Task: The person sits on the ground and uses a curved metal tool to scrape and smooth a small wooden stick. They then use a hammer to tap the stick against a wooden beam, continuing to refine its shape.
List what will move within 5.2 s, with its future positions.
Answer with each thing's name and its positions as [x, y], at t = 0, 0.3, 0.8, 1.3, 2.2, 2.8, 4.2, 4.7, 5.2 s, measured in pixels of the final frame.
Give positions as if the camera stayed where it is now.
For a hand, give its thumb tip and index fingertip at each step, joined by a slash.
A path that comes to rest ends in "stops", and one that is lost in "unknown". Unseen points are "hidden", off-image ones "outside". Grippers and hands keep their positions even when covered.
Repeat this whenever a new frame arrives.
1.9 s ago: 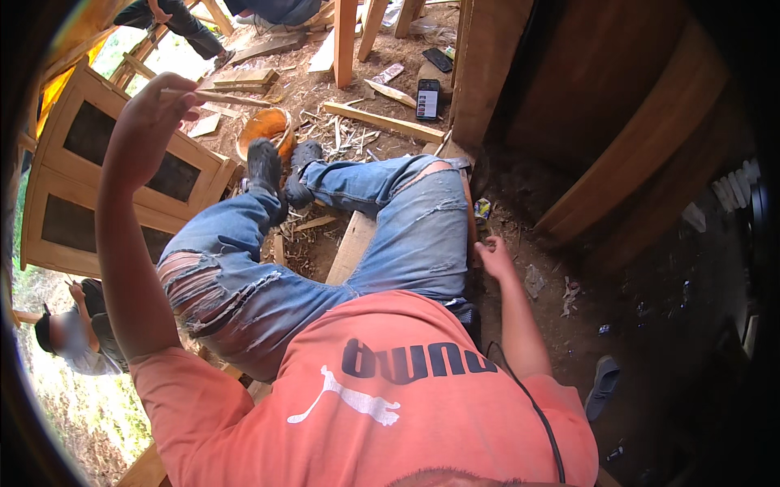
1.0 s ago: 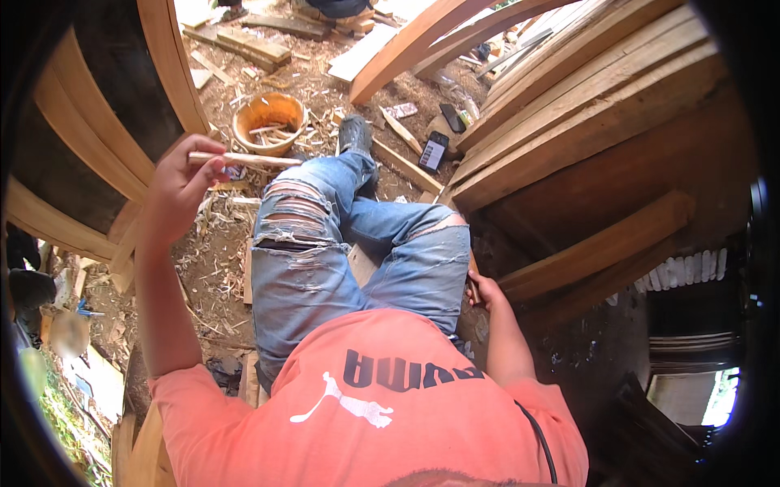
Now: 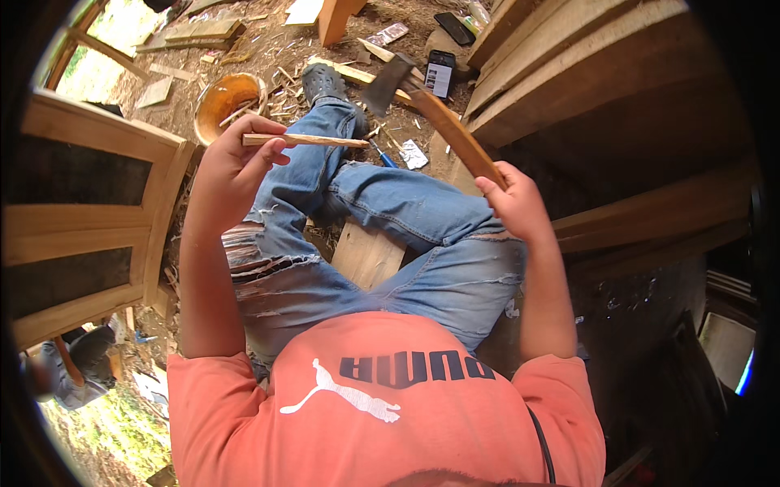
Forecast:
thin wooden stick: [306, 140] [384, 124] [373, 115] [326, 209] [342, 130] [458, 165] [477, 146] [467, 147] [356, 109]
hatchet with wooden handle: [448, 128] [430, 132] [451, 133] [452, 181] [557, 196] [516, 214] [507, 198] [496, 206] [500, 216]
left hand: [278, 142]/[282, 136] [363, 123]/[363, 115] [362, 117]/[359, 108] [299, 212]/[300, 200] [341, 136]/[338, 123] [455, 167]/[447, 158] [475, 146]/[463, 139] [467, 143]/[455, 137] [347, 104]/[347, 103]
right hand: [478, 181]/[483, 178] [444, 184]/[444, 190] [453, 174]/[447, 182] [426, 233]/[430, 224] [541, 244]/[535, 249] [495, 259]/[497, 255] [480, 238]/[499, 226] [479, 239]/[497, 228] [488, 242]/[499, 231]

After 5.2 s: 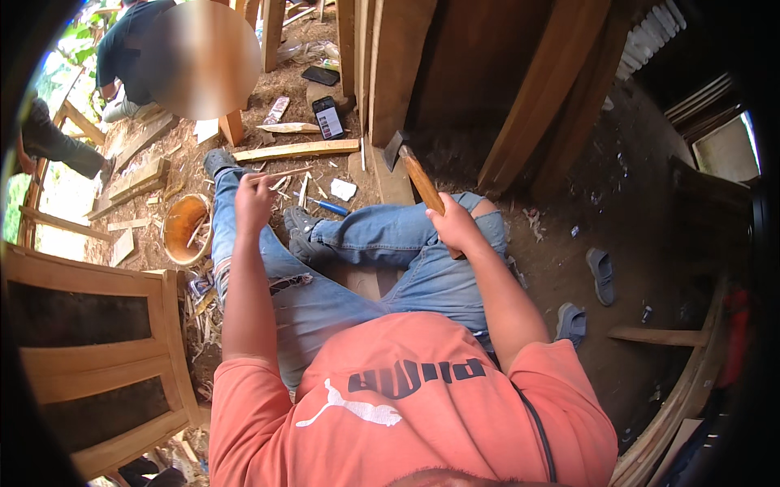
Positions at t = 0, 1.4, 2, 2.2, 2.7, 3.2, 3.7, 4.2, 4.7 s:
thin wooden stick: [279, 175] [382, 162] [379, 161] [380, 161] [390, 158] [384, 161] [384, 160] [389, 158] [391, 160]
hatchet with wooden handle: [422, 185] [439, 194] [416, 194] [411, 197] [412, 191] [411, 192] [410, 195] [411, 192] [415, 191]
left hand: [271, 175]/[271, 175] [379, 155]/[367, 155] [370, 148]/[357, 153] [373, 150]/[362, 153] [386, 153]/[375, 151] [380, 153]/[369, 151] [381, 153]/[370, 151] [385, 149]/[374, 148] [386, 150]/[376, 148]
right hand: [432, 212]/[437, 200] [438, 208]/[430, 209] [417, 198]/[406, 208] [414, 201]/[403, 210] [416, 196]/[403, 207] [416, 194]/[401, 207] [414, 195]/[400, 209] [417, 192]/[404, 206] [419, 191]/[405, 204]

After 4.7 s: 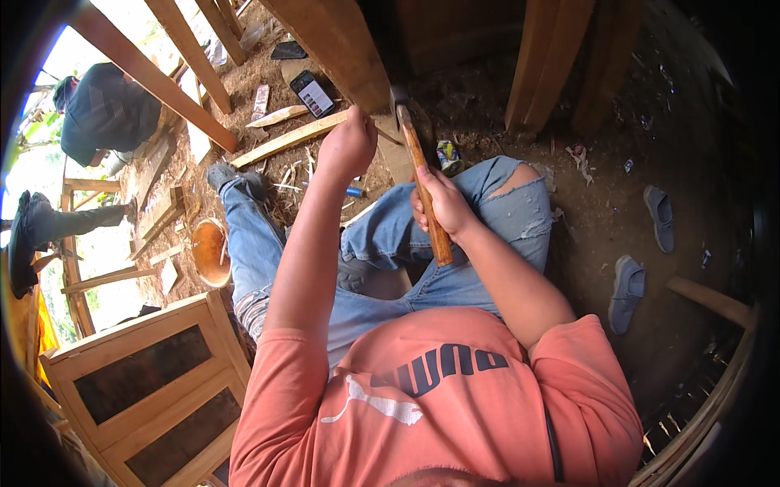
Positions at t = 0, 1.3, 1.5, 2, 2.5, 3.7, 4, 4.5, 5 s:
right hand: [421, 165]/[410, 183] [417, 166]/[404, 181] [415, 167]/[403, 183] [422, 160]/[407, 179] [422, 160]/[408, 177] [423, 157]/[409, 176] [428, 153]/[410, 173] [427, 159]/[405, 176] [415, 177]/[417, 168]

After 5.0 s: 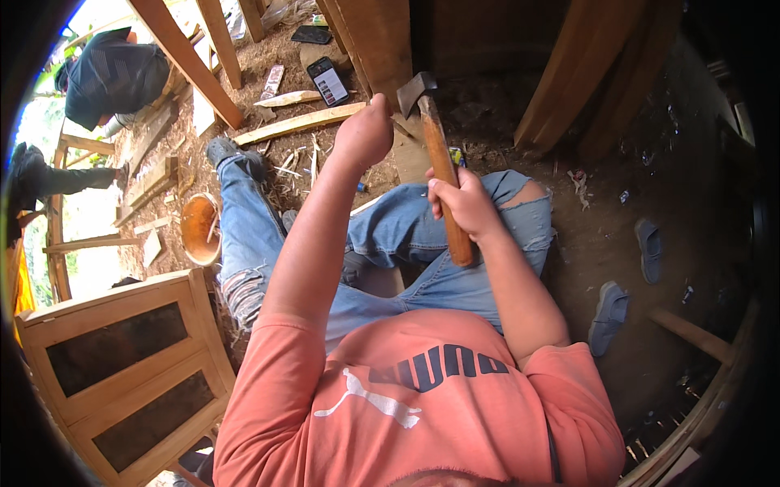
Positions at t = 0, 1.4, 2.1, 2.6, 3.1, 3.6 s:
hatchet with wooden handle: [440, 161] [436, 141] [417, 128] [427, 131] [423, 130] [419, 124]
right hand: [428, 178]/[430, 170] [434, 157]/[437, 115] [424, 155]/[422, 110] [432, 154]/[432, 112] [426, 155]/[427, 110] [425, 152]/[425, 109]

